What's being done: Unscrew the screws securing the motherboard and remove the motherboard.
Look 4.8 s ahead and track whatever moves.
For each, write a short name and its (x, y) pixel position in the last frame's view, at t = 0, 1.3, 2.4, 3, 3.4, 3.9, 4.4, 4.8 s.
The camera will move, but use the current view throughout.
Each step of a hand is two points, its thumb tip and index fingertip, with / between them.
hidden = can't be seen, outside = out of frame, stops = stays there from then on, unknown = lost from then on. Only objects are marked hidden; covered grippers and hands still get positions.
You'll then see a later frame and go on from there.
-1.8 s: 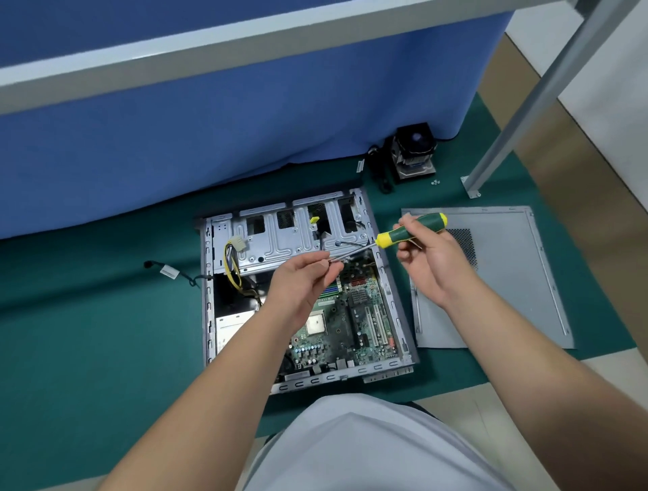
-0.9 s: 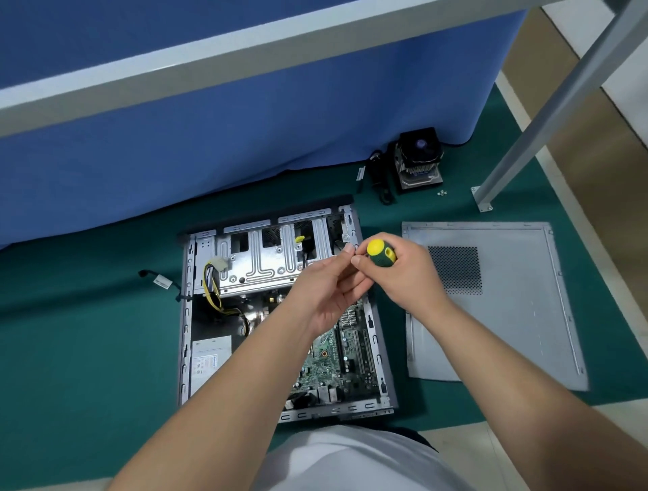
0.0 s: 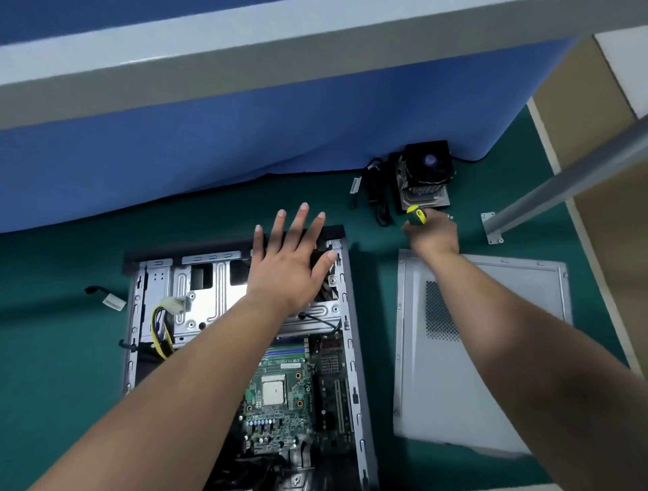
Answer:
green and yellow screwdriver: (417, 218) (363, 331) (313, 375) (315, 371) (315, 371) (312, 374) (309, 379) (297, 380)
left hand: (331, 250)/(319, 213) (351, 364)/(362, 354) (206, 388)/(201, 343) (198, 390)/(201, 345) stops
right hand: (411, 226)/(412, 231) (364, 280)/(369, 277) (308, 376)/(318, 348) (313, 370)/(326, 340) (315, 368)/(327, 341) (312, 374)/(322, 351) (314, 382)/(302, 367) (299, 379)/(302, 354)

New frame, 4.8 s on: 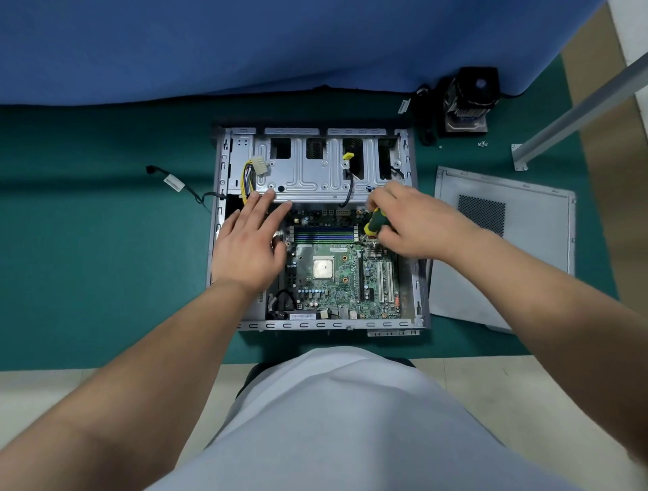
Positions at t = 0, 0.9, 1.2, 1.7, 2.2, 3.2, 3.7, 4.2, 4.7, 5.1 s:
green and yellow screwdriver: (372, 228) (374, 228) (374, 228) (376, 226) (375, 228) (380, 226) (394, 225) (403, 218) (408, 204) (467, 168)
small silver screw: hidden hidden hidden hidden hidden hidden (361, 241) (345, 236) (346, 230) (378, 206)
left hand: (276, 240)/(283, 201) (276, 240)/(283, 202) (276, 239)/(282, 202) (276, 239)/(282, 202) (276, 240)/(282, 202) (276, 240)/(282, 204) (276, 240)/(281, 205) (338, 246)/(340, 234) (343, 237)/(352, 230) (360, 199)/(359, 195)
right hand: (375, 225)/(377, 209) (377, 227)/(369, 209) (374, 221)/(369, 202) (380, 221)/(373, 202) (378, 224)/(376, 203) (387, 228)/(387, 215) (407, 217)/(406, 206) (434, 204)/(439, 199) (430, 185)/(433, 190) (483, 123)/(482, 141)

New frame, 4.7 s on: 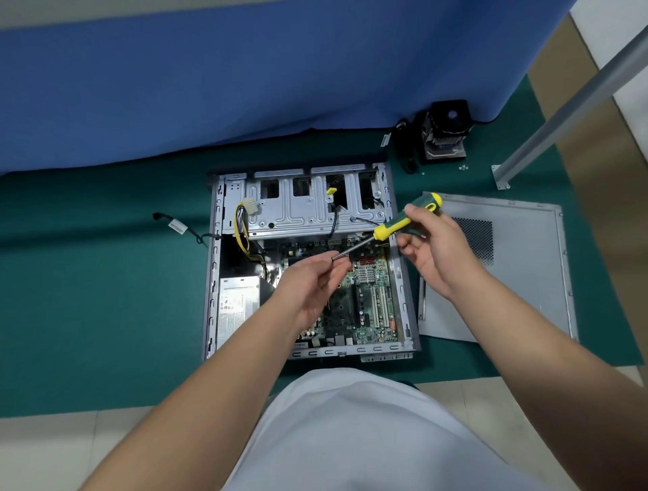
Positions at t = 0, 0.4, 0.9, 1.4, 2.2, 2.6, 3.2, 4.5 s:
green and yellow screwdriver: (384, 232) (431, 196) (425, 193) (434, 193) (438, 168) (446, 165) (367, 222) (304, 309)
small silver screw: (333, 259) (361, 235) (389, 203) (402, 201) (419, 181) (425, 173) stops
left hand: (329, 266)/(338, 259) (341, 230)/(340, 227) (397, 200)/(394, 200) (409, 192)/(403, 188) (375, 177)/(363, 147) (377, 180)/(364, 146) (358, 254)/(357, 261) (263, 304)/(260, 308)
right hand: (402, 213)/(406, 217) (439, 156)/(440, 172) (397, 197)/(398, 192) (408, 195)/(410, 195) (430, 172)/(431, 175) (435, 169)/(436, 174) (372, 178)/(370, 189) (307, 295)/(317, 281)

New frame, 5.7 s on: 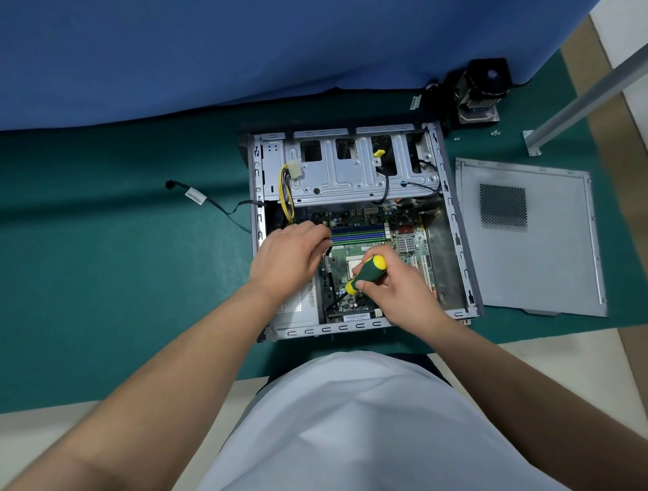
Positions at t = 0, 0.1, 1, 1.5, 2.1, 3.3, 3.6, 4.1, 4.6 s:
green and yellow screwdriver: (353, 286) (353, 287) (341, 301) (349, 289) (336, 296) (337, 297) (342, 294) (342, 293) (350, 291)
left hand: (326, 240)/(324, 240) (326, 240)/(323, 240) (308, 263)/(305, 240) (300, 271)/(297, 242) stops
right hand: (357, 283)/(362, 263) (357, 286)/(360, 266) (346, 304)/(344, 284) (333, 296)/(340, 273) (341, 295)/(338, 273) (342, 299)/(335, 278) (351, 296)/(338, 281) (340, 291)/(338, 265) (362, 296)/(357, 289)

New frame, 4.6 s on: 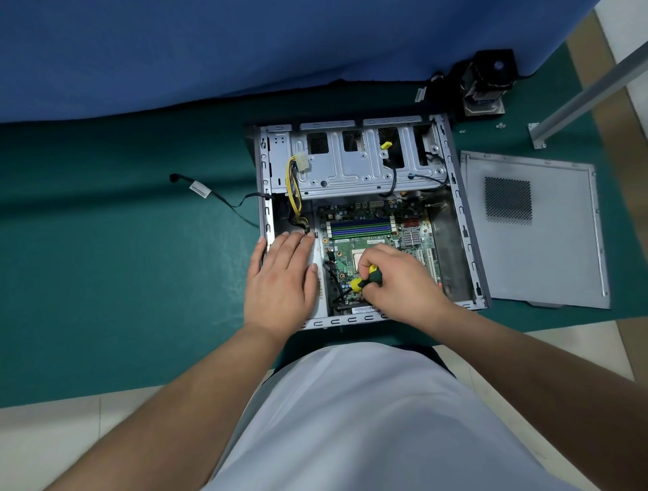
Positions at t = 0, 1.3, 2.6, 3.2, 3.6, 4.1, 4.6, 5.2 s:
green and yellow screwdriver: (358, 283) (447, 230) (538, 144) (492, 152) (503, 139) (484, 126) (505, 146) (461, 188)
small silver screw: hidden (357, 243) (436, 172) hidden hidden hidden (468, 132) (468, 132)
left hand: (308, 264)/(305, 235) (354, 235)/(365, 227) (485, 148)/(485, 161) (470, 136)/(475, 145) (436, 117)/(422, 89) (436, 130)/(416, 91) (430, 130)/(416, 95) (434, 226)/(429, 227)
right hand: (371, 289)/(366, 281) (483, 224)/(485, 210) (497, 144)/(504, 143) (478, 151)/(487, 155) (486, 132)/(487, 135) (470, 130)/(475, 134) (495, 114)/(499, 117) (467, 159)/(473, 154)

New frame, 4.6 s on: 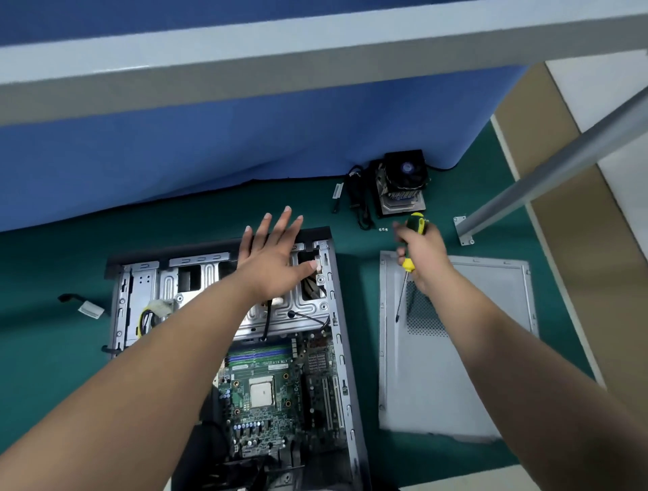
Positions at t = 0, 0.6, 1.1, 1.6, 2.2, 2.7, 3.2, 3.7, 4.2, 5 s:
green and yellow screwdriver: (409, 262) (308, 363) (305, 442) (313, 452) (312, 455) (316, 476) (299, 490) (298, 481) (312, 466) (309, 467)
left hand: (312, 259)/(301, 217) (294, 395)/(298, 387) (200, 415)/(200, 403) (191, 413)/(196, 407) (189, 412)/(192, 407) stops
right hand: (395, 229)/(402, 230) (311, 333)/(322, 322) (299, 437)/(303, 403) (308, 448)/(314, 416) (309, 453)/(312, 428) (292, 488)/(306, 446) outside/(293, 458) (300, 486)/(296, 458) (303, 465)/(292, 431) (309, 460)/(297, 413)

